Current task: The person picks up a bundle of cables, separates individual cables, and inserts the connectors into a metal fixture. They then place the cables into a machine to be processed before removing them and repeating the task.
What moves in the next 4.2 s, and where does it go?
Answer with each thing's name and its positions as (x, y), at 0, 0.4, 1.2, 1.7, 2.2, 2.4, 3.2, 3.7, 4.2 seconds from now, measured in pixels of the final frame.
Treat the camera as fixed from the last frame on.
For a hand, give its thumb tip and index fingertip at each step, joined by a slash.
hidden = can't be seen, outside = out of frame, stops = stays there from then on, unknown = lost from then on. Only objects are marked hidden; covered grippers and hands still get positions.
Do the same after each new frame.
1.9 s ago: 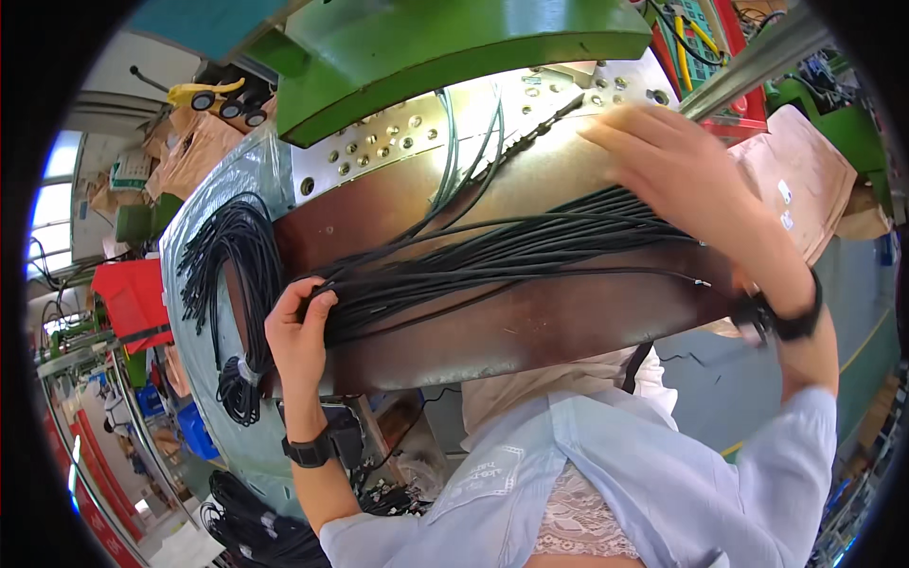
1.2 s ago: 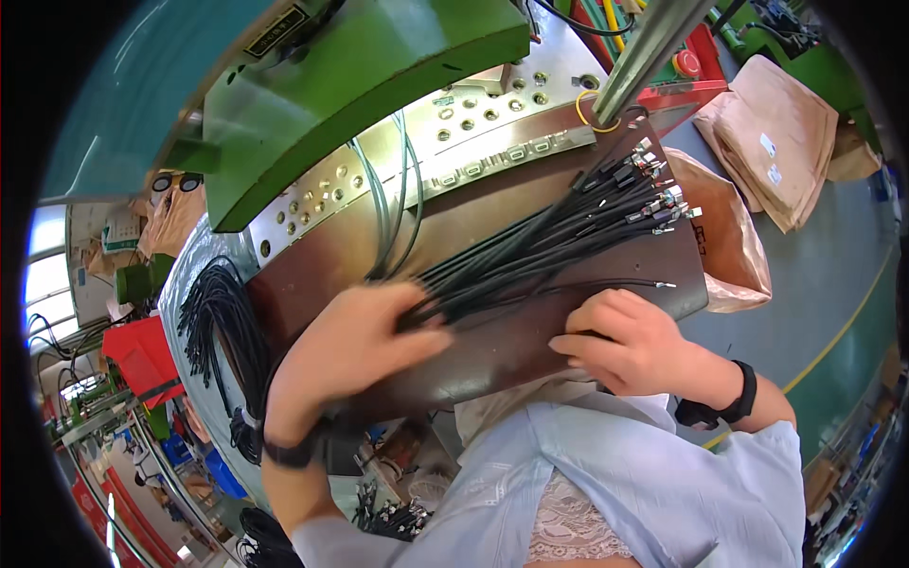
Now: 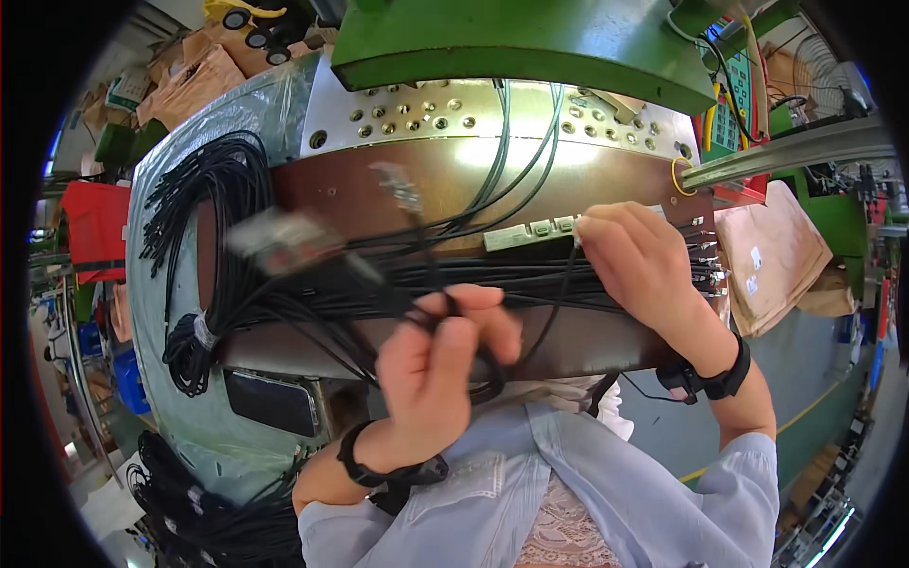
set of four black cables: (486, 203) (486, 203) (486, 203) (486, 203) (486, 203) (486, 203) (486, 203) (491, 195) (530, 204)
set of four black cables: (462, 348) (508, 352) (519, 361) (539, 357) (582, 354) (588, 350) (626, 342) (590, 340) (590, 340)
left hand: (471, 302)/(513, 284) (497, 312)/(548, 321) (523, 331)/(554, 306) (539, 312)/(580, 330) (596, 291)/(619, 343) (598, 294)/(617, 343) (639, 330)/(611, 371) (493, 40)/(521, 61) (545, 109)/(585, 145)
right hand: (585, 251)/(585, 231) (549, 235)/(559, 224) (592, 253)/(579, 237) (587, 266)/(579, 248) (619, 259)/(617, 225) (629, 244)/(636, 227) (643, 233)/(645, 222) (626, 152)/(613, 132) (574, 72)/(572, 75)

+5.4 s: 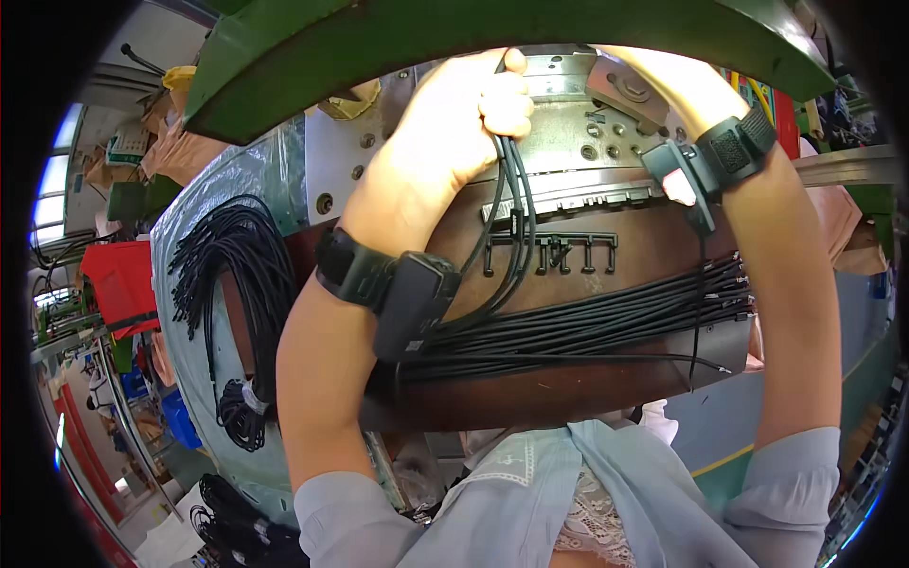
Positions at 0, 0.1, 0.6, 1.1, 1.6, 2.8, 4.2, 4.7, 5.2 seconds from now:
slotted metal fixture bar: (575, 199) (575, 199) (575, 199) (575, 199) (575, 199) (575, 199) (575, 199) (633, 253) (627, 291)
set of four black cables: (514, 199) (517, 202) (544, 189) (539, 212) stops
set of four black cables: hidden hidden hidden hidden hidden hidden (623, 359) (556, 369) (558, 369)
black plastic comb-shaped runner: (551, 246) (551, 246) (551, 246) (551, 246) (551, 246) (663, 258) hidden hidden hidden
left hand: (498, 50)/(513, 58) (496, 48)/(539, 73) (476, 75)/(493, 55) (452, 108)/(423, 41) (426, 408)/(417, 392) (529, 365)/(477, 282) (671, 358)/(676, 351) (565, 348)/(600, 348) (573, 357)/(597, 351)
right hand: (551, 72)/(532, 48) (545, 63)/(528, 37) (555, 72)/(542, 36) (592, 84)/(597, 33) (682, 370)/(686, 353) (716, 231)/(715, 215) (703, 300)/(666, 280) (634, 260)/(633, 238) (618, 308)/(629, 281)

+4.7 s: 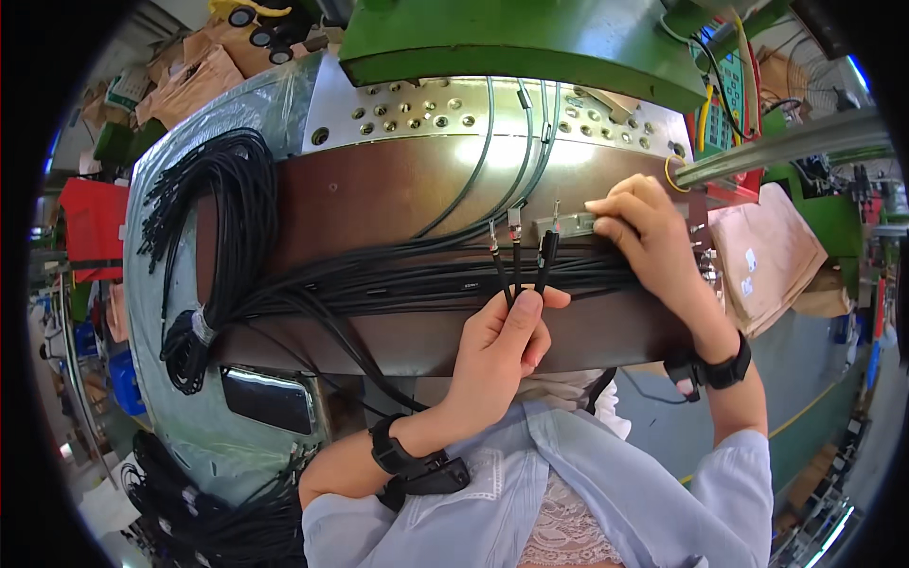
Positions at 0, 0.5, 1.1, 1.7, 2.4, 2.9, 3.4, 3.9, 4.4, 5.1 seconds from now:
slotted metal fixture bar: hidden hidden hidden hidden hidden hidden hidden hidden (517, 30) (504, 109)
set of four black cables: (514, 185) (514, 185) (514, 185) (514, 185) (514, 185) (514, 185) (514, 185) (514, 185) (523, 172) (505, 240)
set of four black cables: (514, 327) (517, 326) (541, 344) (551, 349) (561, 350) (582, 337) (599, 340) (632, 326) (600, 335) (600, 335)
left hand: (527, 292)/(560, 302) (535, 299)/(558, 304) (555, 291)/(584, 317) (567, 288)/(596, 314) (594, 288)/(601, 331) (626, 293)/(628, 348) (643, 299)/(610, 357) (671, 310)/(610, 359) (508, 50)/(528, 69) (513, 170)/(518, 226)
right hand: (598, 227)/(597, 207) (581, 257)/(593, 221) (586, 245)/(587, 237) (581, 250)/(582, 240) (612, 242)/(613, 237) (627, 235)/(634, 218) (643, 260)/(632, 241) (657, 241)/(662, 228) (639, 151)/(618, 127) (535, 109)/(532, 113)

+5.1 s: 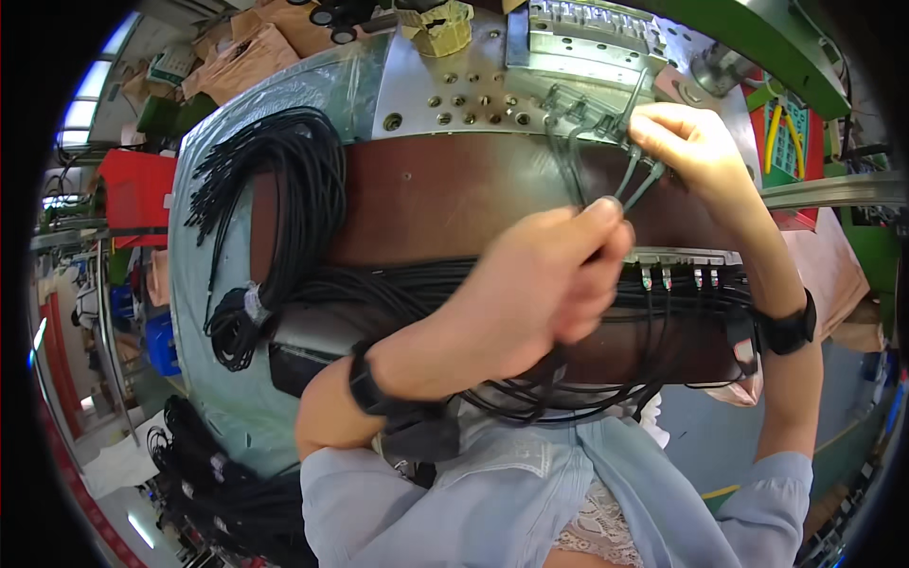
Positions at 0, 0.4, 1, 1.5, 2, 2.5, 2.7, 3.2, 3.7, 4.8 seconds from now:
slotted metal fixture bar: (589, 114) (556, 142) (645, 169) (645, 169) (645, 169) (645, 169) (645, 169) (645, 169) (645, 169) (632, 159)
slotted metal fixture bar: (670, 260) (670, 260) (630, 206) hidden hidden hidden hidden hidden hidden hidden
set of four black cables: (582, 248) (201, 307) hidden hidden hidden hidden hidden hidden hidden hidden
set of four black cables: (656, 348) (656, 348) (643, 324) (598, 156) (612, 162) stops
black plastic comb-shaped runner: (599, 125) (579, 158) (653, 190) (653, 190) (653, 190) (653, 190) (653, 190) (653, 190) (653, 190) hidden
left hand: (610, 188)/(613, 247) (114, 265)/(126, 263) (615, 234)/(554, 161) (583, 55)/(617, 104) (566, 56)/(572, 29) (548, 64)/(556, 17) (505, 280)/(503, 211) (416, 365)/(415, 356) (447, 379)/(442, 358) (541, 294)/(547, 277)
right hand: (622, 119)/(616, 120) (620, 163)/(607, 140) (684, 216)/(674, 186) (624, 30)/(613, 21) (645, 78)/(629, 50) (652, 73)/(653, 44) (804, 249)/(814, 214) (682, 372)/(693, 353) (687, 377)/(695, 360) (654, 177)/(657, 146)

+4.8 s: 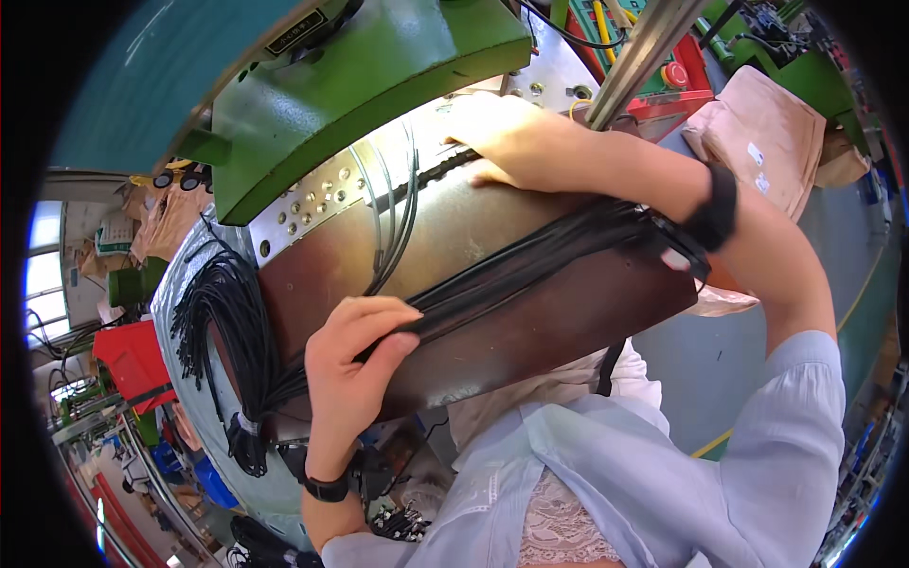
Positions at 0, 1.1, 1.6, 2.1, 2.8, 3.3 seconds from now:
slotted metal fixture bar: (443, 168) (499, 237) (490, 241) (490, 241) (499, 237) (498, 239)
set of four black cables: (391, 329) (527, 362) (485, 366) (468, 376) (529, 351) (554, 338)
left hand: (403, 336)/(403, 319) (499, 315)/(539, 319) (452, 322)/(495, 332) (392, 340)/(479, 299) (489, 314)/(559, 304) (455, 282)/(497, 264)
right hand: (477, 168)/(463, 138) (552, 274)/(538, 257) (501, 269)/(484, 262) (525, 253)/(498, 240) (543, 223)/(536, 215) (580, 206)/(565, 192)

